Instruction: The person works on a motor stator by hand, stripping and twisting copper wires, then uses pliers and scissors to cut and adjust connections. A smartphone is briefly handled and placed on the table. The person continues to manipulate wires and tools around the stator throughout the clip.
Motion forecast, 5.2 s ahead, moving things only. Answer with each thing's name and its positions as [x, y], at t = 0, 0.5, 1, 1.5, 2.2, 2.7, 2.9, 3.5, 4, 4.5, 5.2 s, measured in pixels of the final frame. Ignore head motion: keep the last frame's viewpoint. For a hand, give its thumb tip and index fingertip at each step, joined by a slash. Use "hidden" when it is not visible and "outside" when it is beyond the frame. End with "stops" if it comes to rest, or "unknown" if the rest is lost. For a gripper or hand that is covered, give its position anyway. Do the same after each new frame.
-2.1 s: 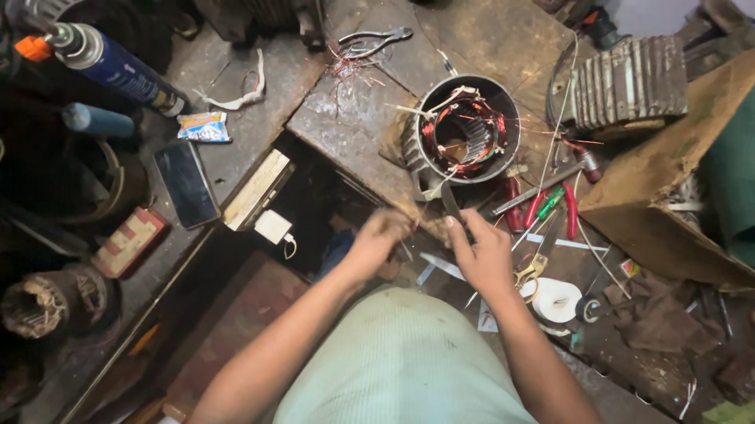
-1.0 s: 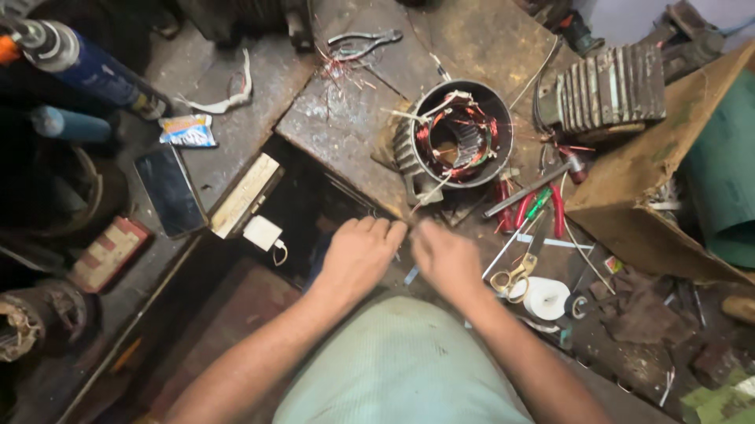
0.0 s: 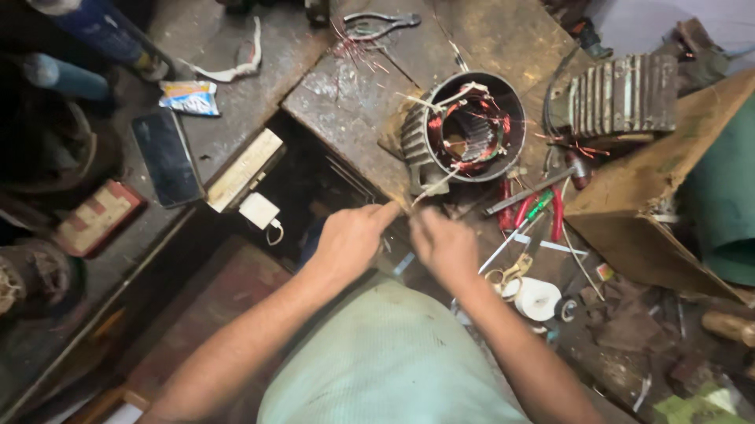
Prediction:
flat metal scraping blade: [407, 208] [412, 205] [419, 206] [408, 210] [417, 205] [425, 195] [428, 190] [405, 212] [472, 185] [409, 205] [410, 216]
left hand: [377, 227]/[395, 205] [396, 230]/[402, 218] [393, 232]/[405, 216] [389, 231]/[402, 214] [391, 229]/[394, 218] [396, 229]/[406, 214] [386, 227]/[396, 215] [385, 228]/[386, 219] [416, 225]/[422, 214] [391, 225]/[396, 214] [396, 230]/[396, 223]
right hand: [415, 219]/[428, 221] [419, 222]/[426, 215] [428, 227]/[435, 218] [422, 226]/[428, 220] [418, 218]/[430, 218] [433, 213]/[442, 215] [430, 210]/[441, 214] [410, 221]/[417, 211] [467, 202]/[473, 191] [419, 223]/[431, 222] [410, 226]/[419, 223]

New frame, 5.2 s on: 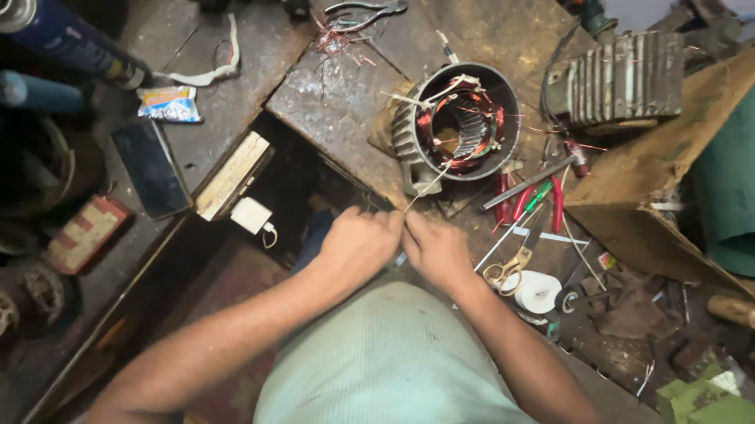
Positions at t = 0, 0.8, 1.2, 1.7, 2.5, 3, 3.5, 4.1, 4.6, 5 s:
motor stator with copper windings: [465, 120] [465, 120] [465, 120] [465, 120] [465, 120] [467, 121] [454, 136] [453, 143] stops
flat metal scraping blade: [402, 217] [445, 198] [468, 189] [468, 203] [469, 220] [550, 149] stops
left hand: [389, 232]/[389, 224] [381, 230]/[389, 217] [412, 233]/[417, 222] [381, 229]/[388, 218] [368, 78]/[367, 79] [472, 29]/[490, 61] [389, 109]/[402, 89] [426, 225]/[444, 211] [468, 206]/[463, 192] [472, 207]/[481, 196]
right hand: [404, 226]/[413, 222] [414, 219]/[426, 217] [457, 205]/[464, 206] [415, 219]/[423, 221] [460, 231]/[463, 223] [411, 217]/[478, 194] [464, 211]/[491, 145] [480, 226]/[469, 229] [456, 232]/[447, 230] [467, 236]/[473, 231]

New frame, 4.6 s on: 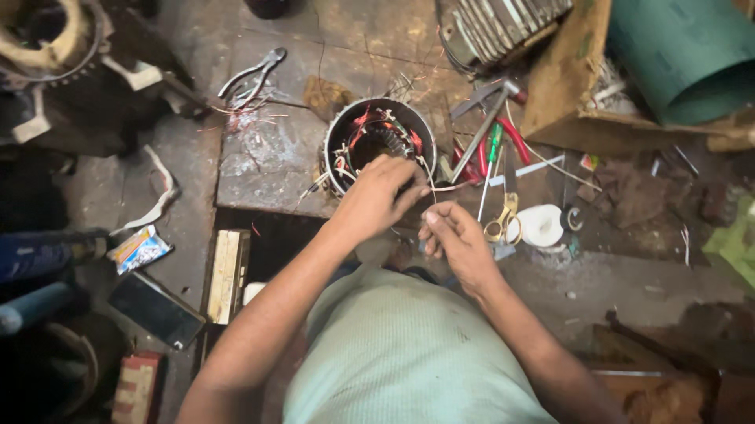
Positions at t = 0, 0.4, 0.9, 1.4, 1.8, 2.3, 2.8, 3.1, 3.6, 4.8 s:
left hand: [425, 195]/[414, 185] [431, 192]/[434, 178] [432, 194]/[433, 184] [432, 197]/[431, 183] [433, 197]/[431, 183] [433, 195]/[430, 184] [433, 194]/[430, 183] [432, 196]/[429, 186] [432, 196]/[428, 186] [433, 190]/[425, 180]
right hand: [432, 218]/[425, 219] [442, 218]/[445, 210] [442, 208]/[444, 200] [449, 199]/[445, 208] [441, 216]/[448, 199] [442, 217]/[449, 203] [451, 210]/[457, 202] [469, 213]/[460, 218] [468, 221]/[465, 219] [502, 162]/[515, 151]

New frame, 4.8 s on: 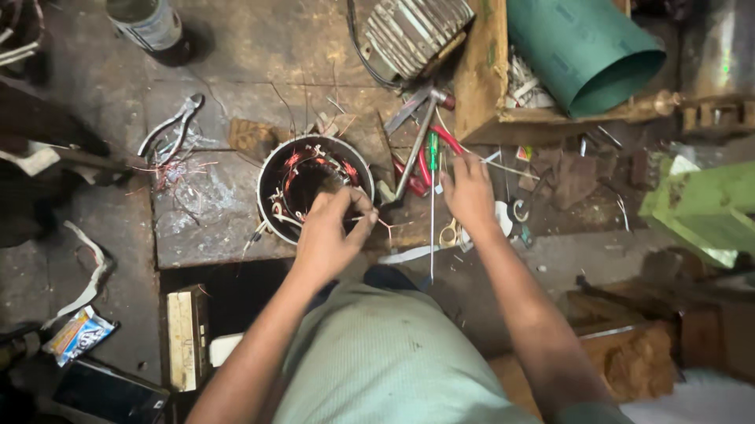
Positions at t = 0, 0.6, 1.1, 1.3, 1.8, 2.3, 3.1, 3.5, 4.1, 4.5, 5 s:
red-handled pliers: [435, 138] [428, 138] [460, 176] [492, 204] [429, 222] [406, 230] [406, 241] [459, 241] [441, 280] [416, 264] [420, 260]
left hand: [373, 216]/[363, 207] [454, 244]/[445, 221] [438, 232]/[435, 215] [397, 257]/[398, 228] [370, 243]/[367, 242] [369, 243]/[368, 239] [345, 234]/[344, 222] [359, 281]/[353, 270] [294, 207]/[283, 198] [379, 204]/[360, 194] [384, 205]/[364, 202]
right hand: [439, 169]/[449, 157] [428, 133]/[433, 125] [502, 173]/[480, 186] [535, 202]/[504, 209] [457, 249]/[430, 226] [431, 244]/[413, 223] [424, 254]/[420, 248] [461, 259]/[452, 248] [432, 293]/[433, 282] [415, 287]/[423, 271] [419, 281]/[432, 267]

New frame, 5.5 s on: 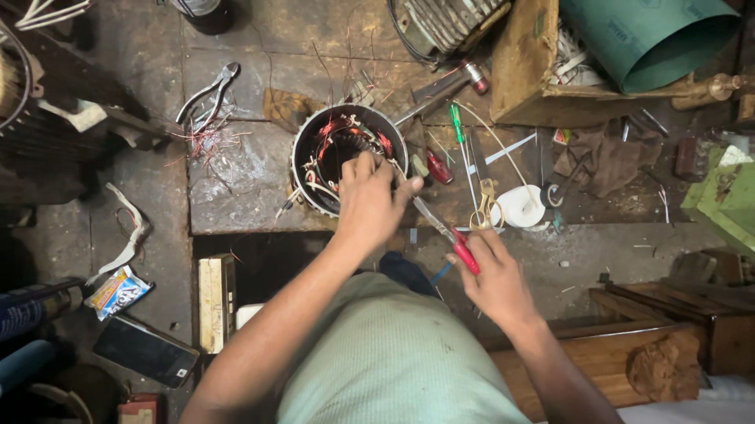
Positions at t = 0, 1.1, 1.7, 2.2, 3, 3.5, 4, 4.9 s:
red-handled pliers: [453, 240] [439, 248] [438, 249] [444, 236] [437, 238] [451, 245] [438, 242] [464, 155]
left hand: [419, 185]/[397, 180] [412, 180]/[400, 179] [414, 181]/[400, 178] [417, 179]/[403, 181] [414, 182]/[402, 181] [416, 179]/[402, 181] [413, 182]/[400, 179] [359, 189]/[349, 175]
right hand: [452, 257]/[465, 246] [427, 274]/[430, 237] [437, 257]/[433, 260] [441, 253]/[454, 239] [424, 261]/[442, 241] [446, 260]/[459, 253] [425, 259]/[438, 256] [452, 160]/[454, 142]

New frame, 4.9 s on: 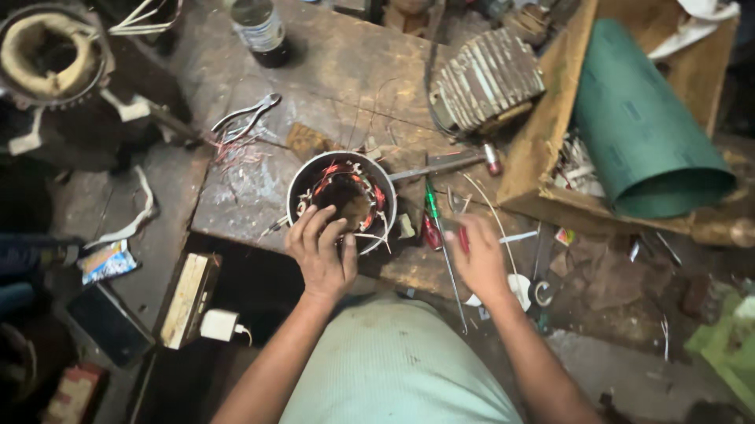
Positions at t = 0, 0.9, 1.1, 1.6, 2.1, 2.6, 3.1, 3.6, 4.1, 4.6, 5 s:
left hand: [349, 236]/[342, 221] [370, 255]/[360, 235] [364, 267]/[364, 247] [364, 255]/[355, 245] [360, 238]/[356, 232] [361, 245]/[356, 238] [362, 240]/[354, 242] [363, 242]/[356, 240] [361, 242]/[353, 243] [362, 241]/[351, 246] [356, 248]/[347, 241]
right hand: [449, 234]/[456, 217] [387, 243]/[374, 226] [379, 247]/[370, 234] [376, 245]/[364, 237] [375, 233]/[369, 225] [386, 234]/[375, 231] [376, 236]/[374, 231] [389, 236]/[378, 234] [379, 235]/[373, 228] stops

